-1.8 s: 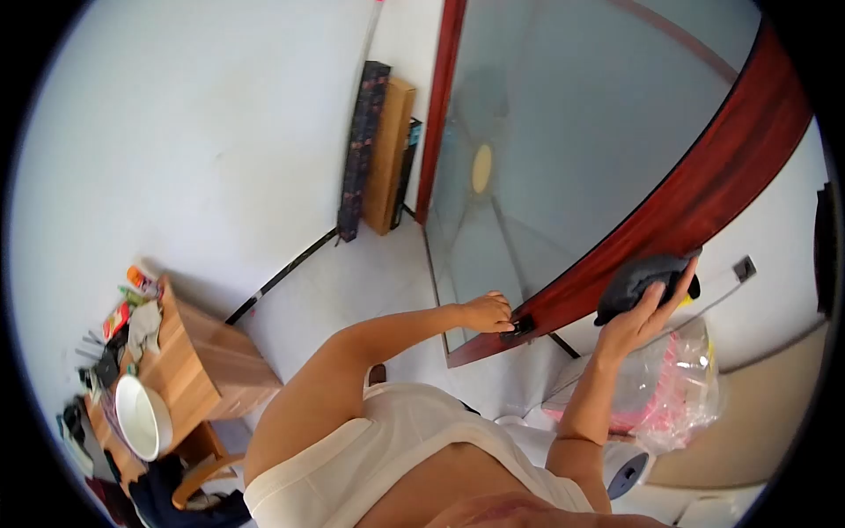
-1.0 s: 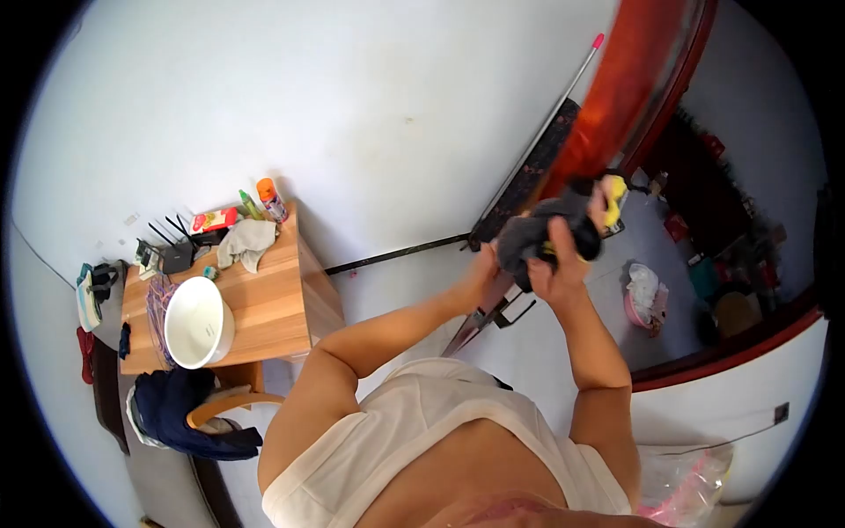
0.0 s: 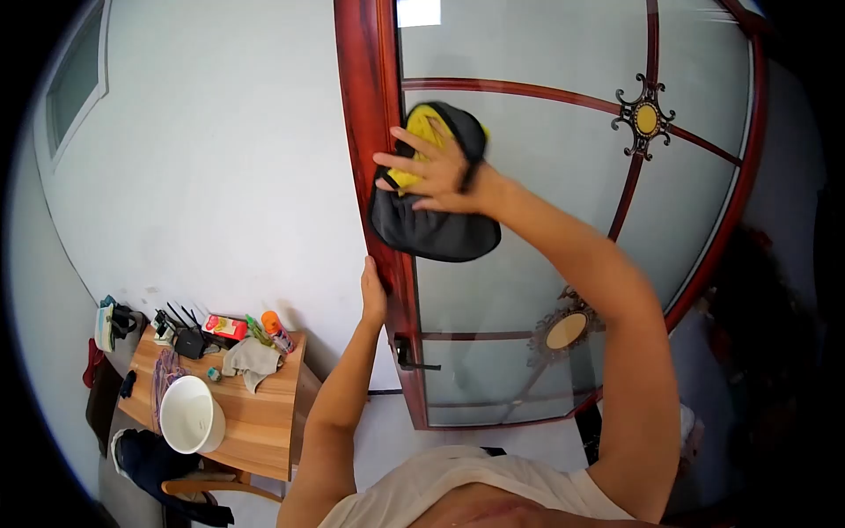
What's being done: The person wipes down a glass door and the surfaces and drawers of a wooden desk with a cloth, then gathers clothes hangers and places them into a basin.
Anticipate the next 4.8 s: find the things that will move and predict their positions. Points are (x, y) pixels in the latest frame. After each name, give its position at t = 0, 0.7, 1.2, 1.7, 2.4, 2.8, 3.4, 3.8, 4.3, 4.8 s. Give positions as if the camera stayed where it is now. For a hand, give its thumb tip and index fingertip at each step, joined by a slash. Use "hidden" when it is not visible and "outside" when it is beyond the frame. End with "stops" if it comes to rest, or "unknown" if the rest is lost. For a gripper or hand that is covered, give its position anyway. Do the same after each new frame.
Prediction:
yellow and dark gray cloth: (434, 181) (403, 15) outside outside (576, 123) (501, 298) (436, 144) (448, 268) (680, 154) (606, 152)
red-framed glass door: (561, 211) (560, 177) (567, 176) (550, 168) (548, 208) (559, 216) (548, 228) (562, 226) (563, 231) (562, 213)
left hand: (367, 258)/(387, 254) (379, 241)/(395, 243) (380, 237)/(395, 240) (372, 236)/(392, 236) (380, 223)/(396, 221) (388, 220)/(403, 222) (386, 218)/(406, 221) (390, 224)/(398, 223) (402, 230)/(391, 224) (450, 196)/(442, 172)
right hand: (418, 209)/(378, 179) outside outside outside (573, 119)/(581, 90) (503, 289)/(482, 294) (421, 107)/(422, 65) (449, 278)/(424, 270) (674, 155)/(682, 140) (579, 153)/(602, 129)

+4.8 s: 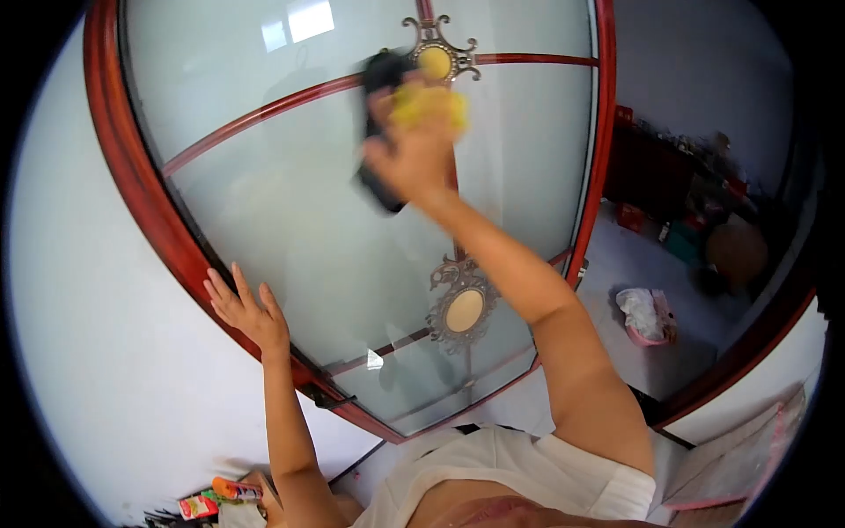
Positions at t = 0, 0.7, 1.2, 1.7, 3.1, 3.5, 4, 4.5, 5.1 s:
yellow and dark gray cloth: (407, 121) (380, 165) (365, 190) (552, 218) (455, 347) (401, 211) (398, 376) (523, 248) (516, 317)
red-framed glass door: (396, 218) (400, 245) (403, 264) (398, 288) (465, 285) stops

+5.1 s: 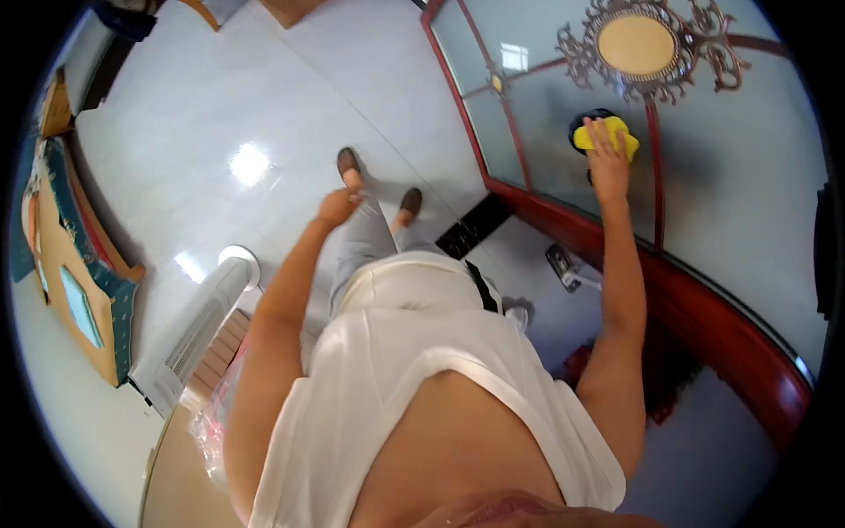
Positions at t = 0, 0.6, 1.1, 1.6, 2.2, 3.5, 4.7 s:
yellow and dark gray cloth: (603, 137) (690, 240) (565, 169) (577, 2) (554, 172) (535, 208) outside
left hand: (361, 197)/(359, 187) (379, 186)/(377, 180) (358, 210)/(355, 202) (365, 184)/(361, 177) (358, 198)/(356, 192) (316, 175)/(315, 170) outside
right hand: (602, 153)/(599, 140) (665, 244)/(683, 230) (565, 181)/(559, 166) (567, 16)/outside (552, 182)/(545, 166) (524, 190)/(524, 190) outside

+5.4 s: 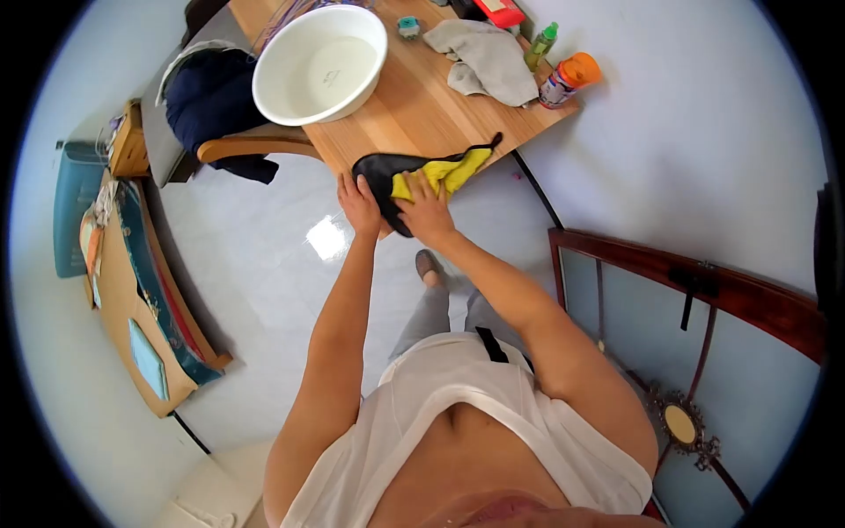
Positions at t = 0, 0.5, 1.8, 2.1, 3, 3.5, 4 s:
yellow and dark gray cloth: (416, 181) (443, 101) (524, 122) (513, 136) (521, 136) (412, 205) (492, 154)
left hand: (362, 179)/(347, 171) (375, 173)/(352, 162) (375, 167)/(352, 160) (376, 165)/(353, 159) (373, 185)/(356, 168) (394, 192)/(385, 176) (389, 188)/(381, 172)
right hand: (405, 212)/(398, 194) (428, 114)/(424, 94) (515, 147)/(524, 130) (509, 151)/(526, 140) (499, 144)/(500, 136) (406, 216)/(404, 214) (471, 163)/(473, 155)

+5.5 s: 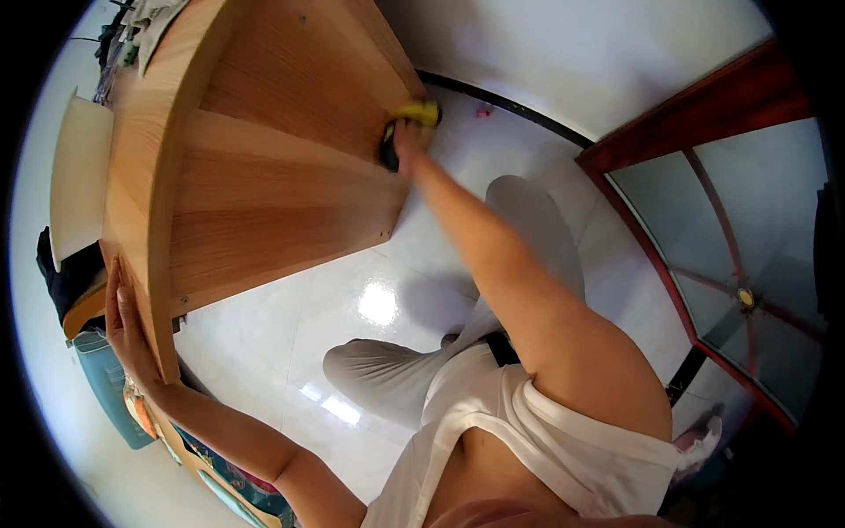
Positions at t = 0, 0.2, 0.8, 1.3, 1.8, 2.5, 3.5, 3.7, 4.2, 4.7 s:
yellow and dark gray cloth: (411, 128) (376, 202) (225, 227) (370, 210) (425, 87) (340, 249) (207, 420) (106, 354) (157, 224) (179, 349)
left hand: (116, 288)/(116, 265) (118, 287)/(117, 267) (119, 288)/(121, 271) (117, 288)/(116, 269) (116, 289)/(119, 266) (122, 293)/(122, 279) (120, 287)/(119, 273) (116, 285)/(110, 267) (104, 305)/(75, 262) (139, 347)/(128, 330)
right hand: (392, 126)/(406, 120) (363, 178)/(367, 185) (221, 290)/(209, 252) (353, 221)/(363, 201) (422, 80)/(426, 85) (333, 209)/(316, 221) (176, 433)/(146, 373) (57, 356)/(59, 326) (130, 137)/(121, 113) (95, 205)/(120, 162)

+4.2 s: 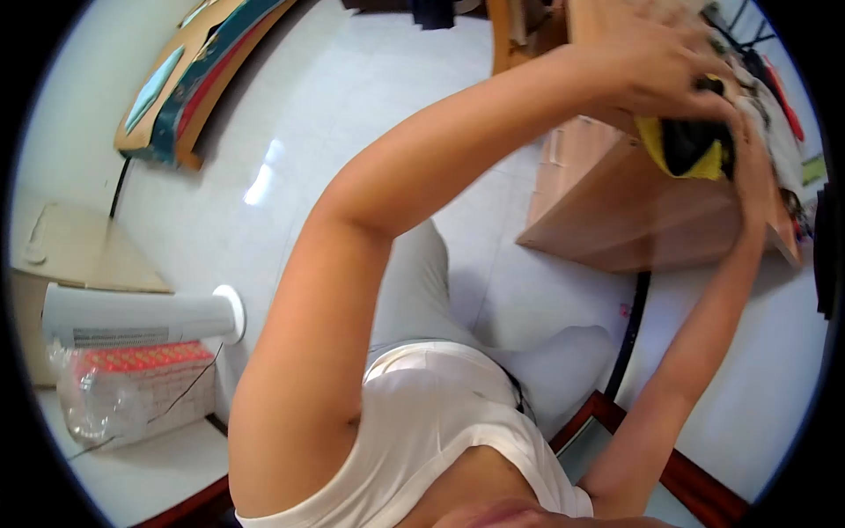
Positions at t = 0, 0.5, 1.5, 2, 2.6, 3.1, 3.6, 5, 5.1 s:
yellow and dark gray cloth: (687, 135) (603, 124) (558, 167) (546, 214) (563, 176) (536, 184) (552, 127) (484, 107) (477, 125)
wooden desk drawer: (539, 201) (539, 201) (539, 201) (539, 201) (539, 201) (539, 201) (540, 139) (507, 128) (506, 125)
left hand: (724, 131)/(729, 83) (646, 98)/(620, 53) (587, 112)/(586, 96) (555, 190)/(558, 188) (568, 185)/(568, 171) (538, 176)/(543, 175) (556, 140)/(546, 132) (496, 132)/(490, 119) (490, 157)/(485, 145)
right hand: (731, 121)/(736, 102) (737, 115)/(729, 119) (736, 130)/(737, 129) (744, 121)/(742, 125) (724, 110)/(733, 100) (737, 116)/(737, 115) stops

